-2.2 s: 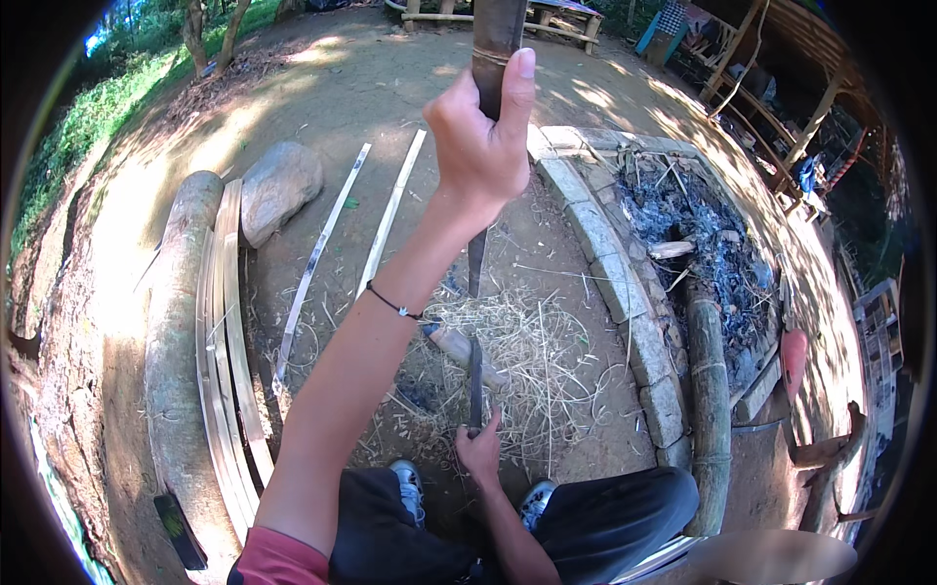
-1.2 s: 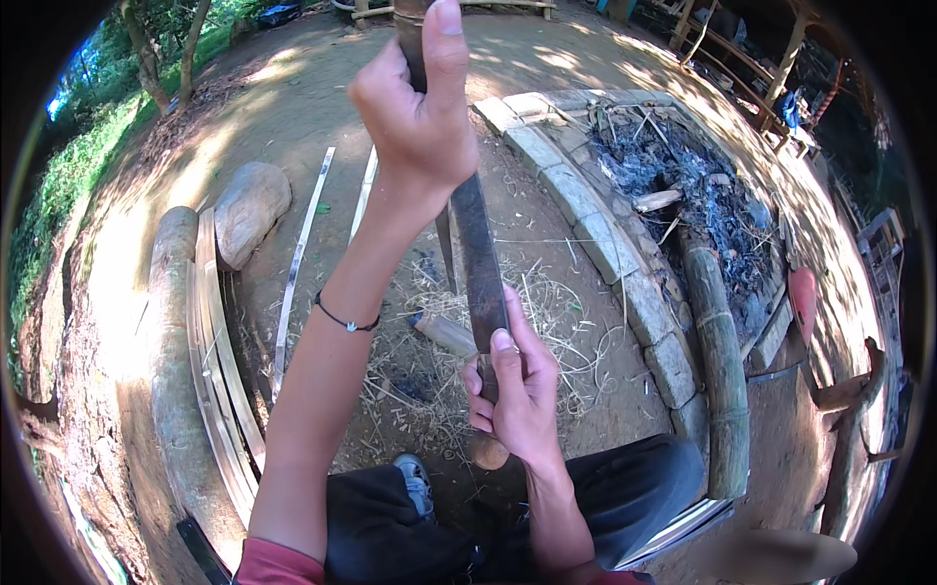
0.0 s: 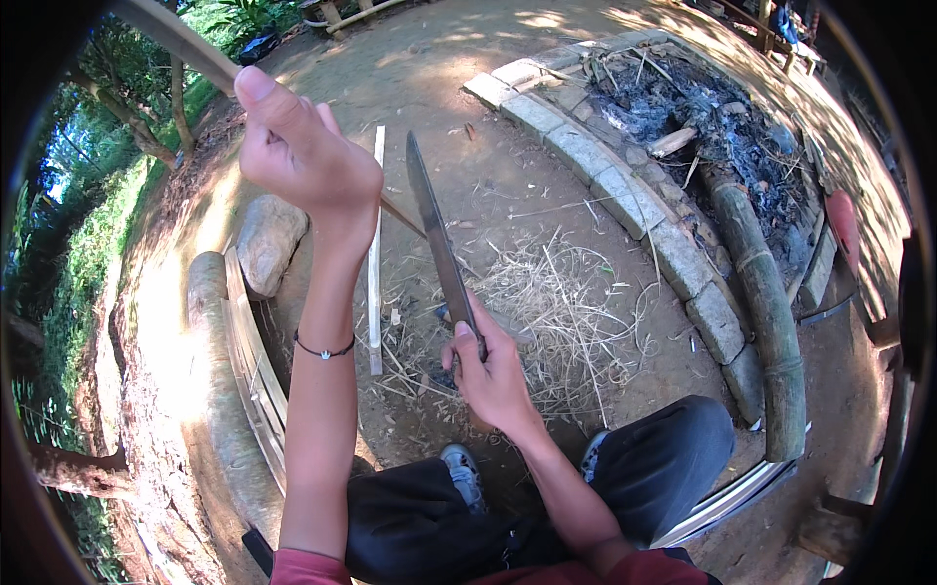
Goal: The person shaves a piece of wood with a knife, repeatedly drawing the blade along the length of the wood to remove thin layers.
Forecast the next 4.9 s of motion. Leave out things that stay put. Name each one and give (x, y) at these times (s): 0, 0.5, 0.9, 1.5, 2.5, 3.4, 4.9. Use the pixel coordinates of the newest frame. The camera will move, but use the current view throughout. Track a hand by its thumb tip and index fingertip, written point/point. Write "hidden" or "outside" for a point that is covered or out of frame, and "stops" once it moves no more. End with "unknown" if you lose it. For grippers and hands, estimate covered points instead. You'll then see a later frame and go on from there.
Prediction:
long knife with wooden handle: (449, 273) (454, 260) (441, 251) (426, 251) (475, 291) (455, 267) (451, 288)
long flat bamboo strip: (359, 186) (340, 167) (343, 166) (345, 171) (356, 160) (394, 171) (348, 192)
left hand: (237, 83)/(302, 143) (267, 58)/(326, 115) (260, 62)/(317, 109) (232, 75)/(292, 130) (240, 59)/(293, 112) (229, 64)/(301, 105) (190, 100)/(242, 130)
right hand: (459, 332)/(460, 290) (475, 306)/(476, 242) (459, 319)/(464, 255) (448, 328)/(453, 254) (479, 316)/(487, 273) (462, 318)/(470, 264) (463, 335)/(467, 282)

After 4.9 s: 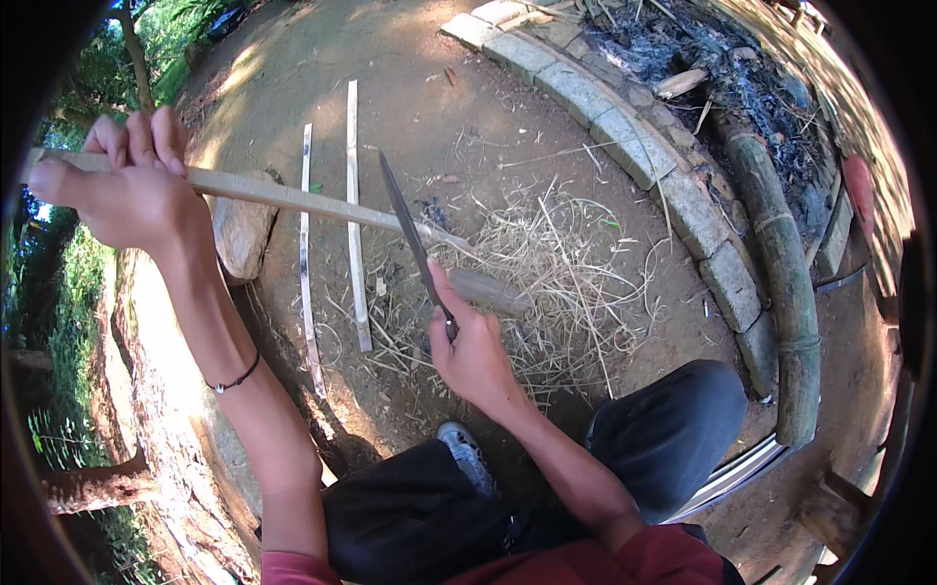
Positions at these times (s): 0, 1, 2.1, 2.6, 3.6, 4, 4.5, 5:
long knife with wooden handle: (423, 266) (440, 247) (418, 253) (452, 263) (395, 251) (408, 249) (452, 262) (417, 249)
long flat bamboo strip: (256, 190) (295, 164) (261, 188) (264, 183) (255, 192) (256, 187) (270, 176) (271, 176)
right hand: (441, 320)/(441, 257) (448, 300)/(454, 240) (435, 311)/(440, 249) (452, 306)/(459, 257) (425, 316)/(424, 254) (426, 313)/(429, 251) (456, 313)/(461, 267) (434, 321)/(441, 262)

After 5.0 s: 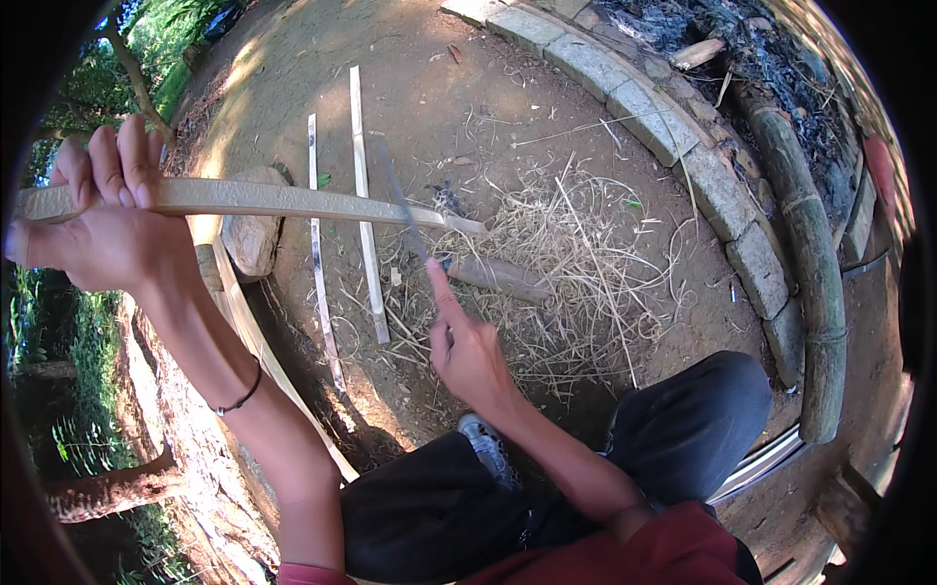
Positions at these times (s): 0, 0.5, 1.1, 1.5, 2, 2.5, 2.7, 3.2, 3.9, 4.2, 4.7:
long knife with wooden handle: (420, 249) (454, 250) (447, 255) (454, 257) (453, 260) (476, 264) (434, 248) (435, 250) (429, 247) (460, 257) (465, 251)
long flat bamboo strip: (242, 197) (235, 199) (215, 186) (219, 195) (225, 198) (230, 194) (235, 192) (240, 169) (229, 186) (241, 188) (236, 193)
right hand: (443, 323)/(447, 261) (462, 310)/(468, 252) (458, 305)/(463, 245) (463, 305)/(471, 252) (462, 308)/(469, 255) (479, 305)/(486, 262) (447, 310)/(453, 251) (448, 315)/(455, 255) (442, 304)/(446, 243) (468, 303)/(474, 254) (468, 296)/(481, 246)

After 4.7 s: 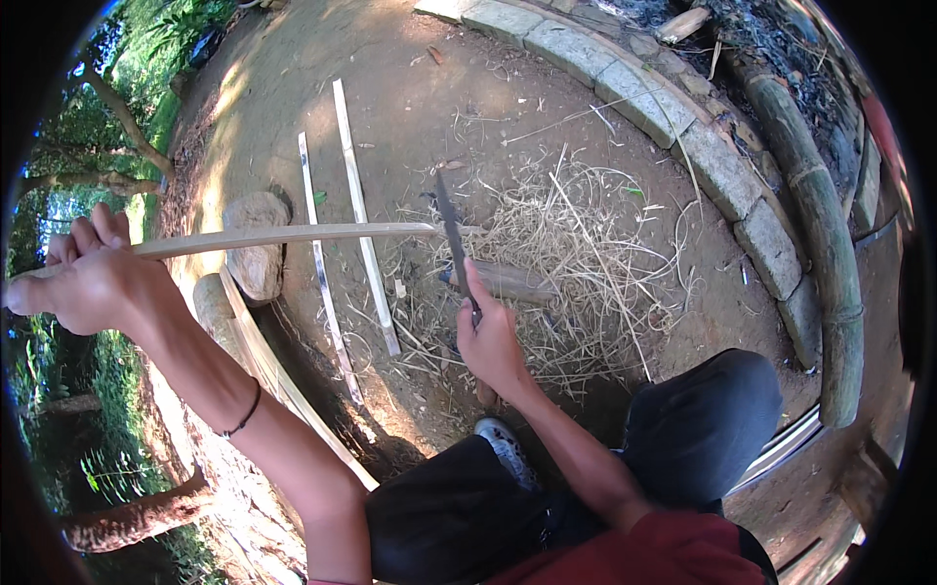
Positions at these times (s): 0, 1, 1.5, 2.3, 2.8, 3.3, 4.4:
long knife with wooden handle: (460, 263) (417, 269) (473, 268) (437, 258) (442, 262) (445, 265) (463, 268)
long flat bamboo strip: (220, 240) (229, 245) (226, 241) (229, 236) (217, 249) (216, 254) (135, 302)
right hand: (467, 309)/(476, 256) (441, 327)/(442, 269) (474, 311)/(480, 263) (453, 318)/(458, 261) (451, 319)/(456, 266) (458, 318)/(463, 265) (478, 304)/(462, 259)

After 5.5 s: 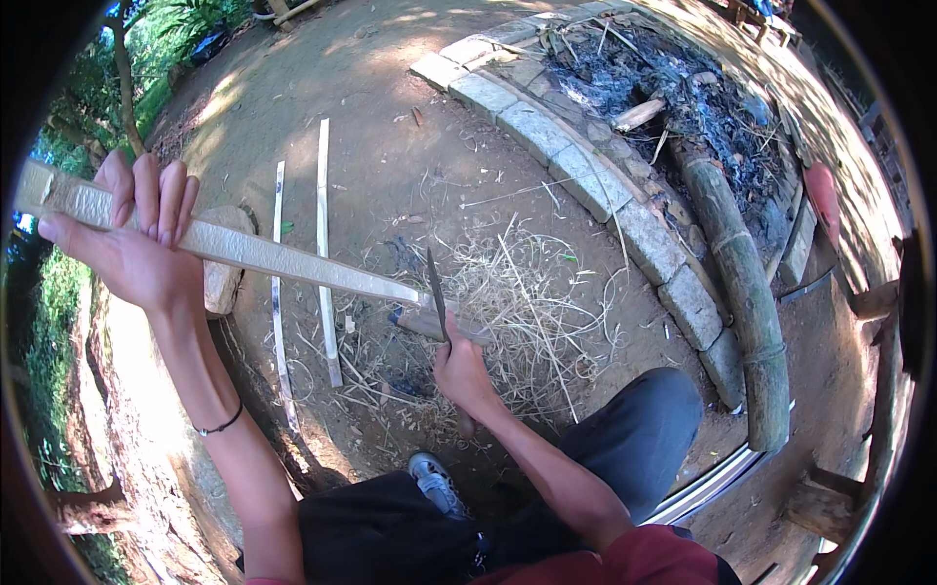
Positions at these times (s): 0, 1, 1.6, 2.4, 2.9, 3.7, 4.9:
long knife with wooden handle: (441, 314) (398, 312) (449, 321) (449, 323) (432, 312) (466, 338) (404, 360)
long flat bamboo strip: (242, 250) (240, 280) (259, 276) (287, 267) (278, 266) (259, 243) (192, 295)
right hand: (445, 344)/(449, 306) (410, 375)/(419, 318) (448, 364)/(458, 324) (449, 368)/(459, 327) (432, 370)/(447, 324) (462, 379)/(472, 347) (419, 409)/(422, 359)

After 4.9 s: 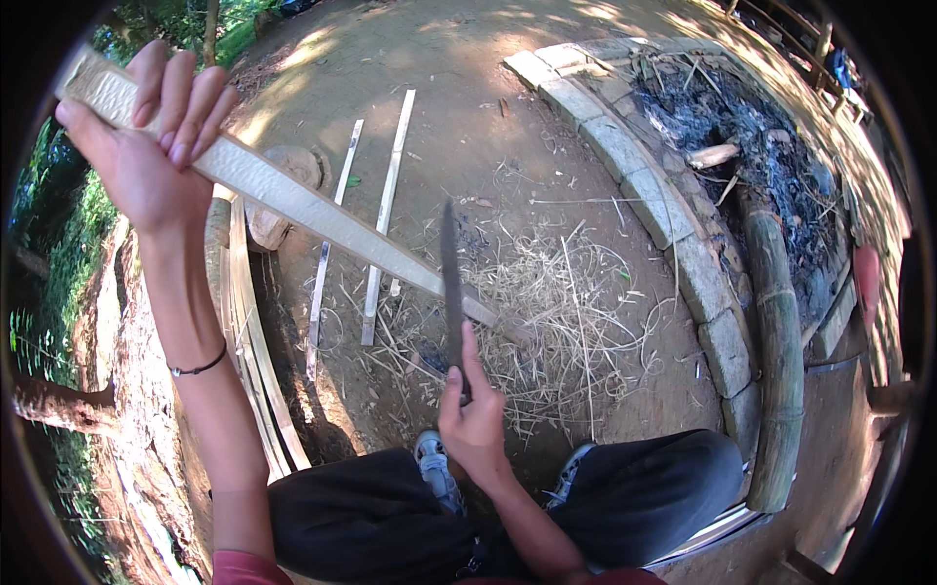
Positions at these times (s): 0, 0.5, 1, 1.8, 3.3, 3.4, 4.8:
long knife with wooden handle: (454, 325) (459, 328) (458, 319) (412, 318) (474, 323) (471, 320) (419, 309)
long flat bamboo strip: (271, 187) (258, 245) (244, 249) (242, 252) (258, 226) stops
right hand: (455, 378)/(472, 327) (452, 381)/(475, 332) (448, 379)/(472, 327) (413, 404)/(435, 343) (457, 382)/(482, 335) (456, 381)/(481, 334) (427, 388)/(453, 325)

